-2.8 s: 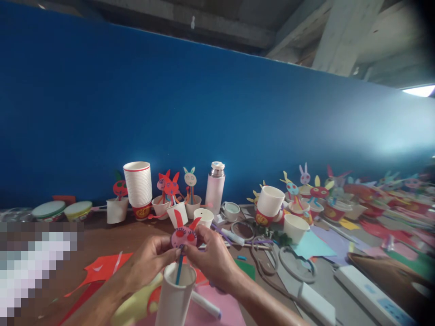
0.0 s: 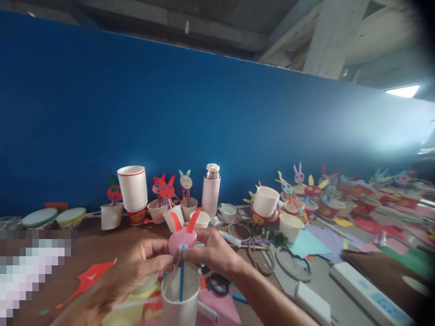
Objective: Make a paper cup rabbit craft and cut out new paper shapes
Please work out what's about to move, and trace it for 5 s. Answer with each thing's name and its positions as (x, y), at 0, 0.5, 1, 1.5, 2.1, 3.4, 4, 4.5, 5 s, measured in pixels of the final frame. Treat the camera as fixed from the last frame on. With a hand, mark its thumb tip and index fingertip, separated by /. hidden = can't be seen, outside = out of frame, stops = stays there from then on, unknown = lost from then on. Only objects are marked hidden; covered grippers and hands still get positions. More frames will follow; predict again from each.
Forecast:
white paper cup craft with pink rabbit head on straws: (181, 285) (175, 287) (172, 289) (172, 289) (147, 259) (147, 275) (162, 285) stops
small roll of clear tape: hidden hidden hidden hidden hidden (186, 242) (182, 250) (181, 252) (183, 255)
left hand: (179, 256)/(189, 252) (180, 265)/(179, 277) (177, 265)/(174, 280) (175, 267)/(174, 278) (143, 233)/(145, 230) (154, 238)/(161, 233) (167, 252)/(171, 251) (163, 255)/(169, 251) (165, 255)/(172, 248)
right hand: (179, 255)/(178, 252) (176, 258)/(172, 254) (173, 263)/(170, 256) (173, 264)/(170, 257) (184, 242)/(181, 241) (200, 236)/(194, 241) (192, 241)/(191, 251) (193, 256)/(189, 254) (194, 262)/(187, 257)

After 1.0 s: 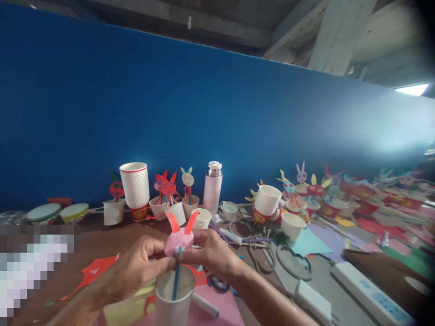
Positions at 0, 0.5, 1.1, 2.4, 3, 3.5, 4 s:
white paper cup craft with pink rabbit head on straws: (175, 284) (174, 284) (149, 255) (150, 270) (164, 280) stops
small roll of clear tape: hidden hidden hidden (188, 239) (184, 247) (183, 249) (184, 251)
left hand: (179, 261)/(176, 276) (177, 263)/(176, 274) (146, 229)/(148, 226) (156, 235)/(163, 229) (170, 248)/(173, 247) (166, 251)/(171, 247) (168, 252)/(174, 244)
right hand: (176, 259)/(172, 253) (176, 260)/(172, 254) (186, 238)/(183, 237) (201, 233)/(196, 238) (193, 238)/(192, 247) (195, 253)/(190, 251) (196, 258)/(188, 254)

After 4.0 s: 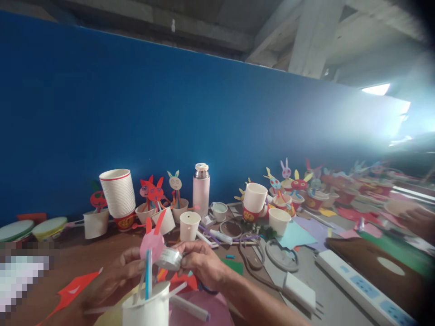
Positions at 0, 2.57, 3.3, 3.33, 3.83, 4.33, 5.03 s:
white paper cup craft with pink rabbit head on straws: (146, 292) (148, 291) (152, 290) (151, 290) (157, 293) (154, 290) (151, 286)
left hand: (151, 261)/(159, 253) (153, 259)/(163, 248) (157, 258)/(159, 257) (157, 258)/(159, 256) (165, 260)/(168, 257) unknown

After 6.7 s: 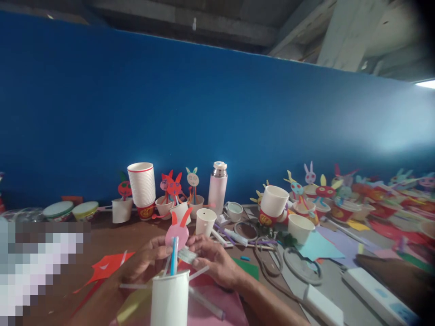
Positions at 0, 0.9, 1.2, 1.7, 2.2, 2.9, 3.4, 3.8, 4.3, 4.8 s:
left hand: (179, 249)/(184, 247) (183, 254)/(185, 248) (183, 253)/(188, 245) stops
right hand: (194, 264)/(189, 257) (202, 266)/(194, 261) (200, 262)/(195, 260) (203, 260)/(196, 260) (204, 262)/(195, 260) (205, 265)/(195, 260) (205, 265)/(194, 261) (201, 263)/(196, 258) stops

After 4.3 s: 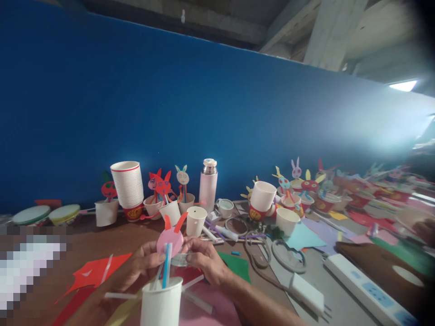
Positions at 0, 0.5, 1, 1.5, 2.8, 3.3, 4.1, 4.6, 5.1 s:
white paper cup craft with pink rabbit head on straws: (162, 288) (162, 286) (162, 288) (161, 288) hidden hidden (153, 284) (158, 282) (165, 283)
small roll of clear tape: (179, 260) (178, 259) (180, 261) (178, 262) (177, 252) (182, 249) (183, 249) (183, 251) (184, 256)
right hand: (190, 261)/(183, 259) (188, 260)/(182, 257) (193, 264)/(183, 261) (190, 262)/(182, 259) (182, 271)/(180, 247) (186, 254)/(188, 259) (189, 259)/(182, 247) (193, 258)/(185, 253) (190, 262)/(188, 258)

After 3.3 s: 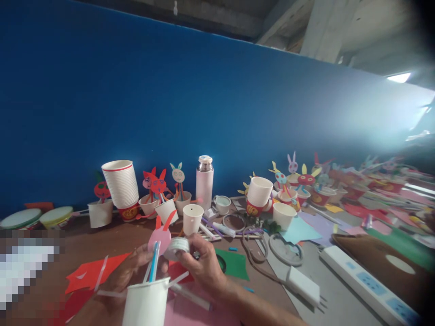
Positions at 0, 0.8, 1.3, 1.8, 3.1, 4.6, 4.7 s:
white paper cup craft with pink rabbit head on straws: hidden (148, 285) (152, 283) (160, 282) (150, 277) (135, 271) (140, 285)
small roll of clear tape: (177, 248) (178, 249) (178, 250) (179, 256) (172, 257) (187, 236) (188, 234)
right hand: (181, 253)/(184, 258) (185, 258)/(177, 247) (189, 257)/(181, 252) (186, 261)/(183, 257) (182, 267)/(175, 255) (195, 237)/(193, 241) (196, 235)/(194, 240)

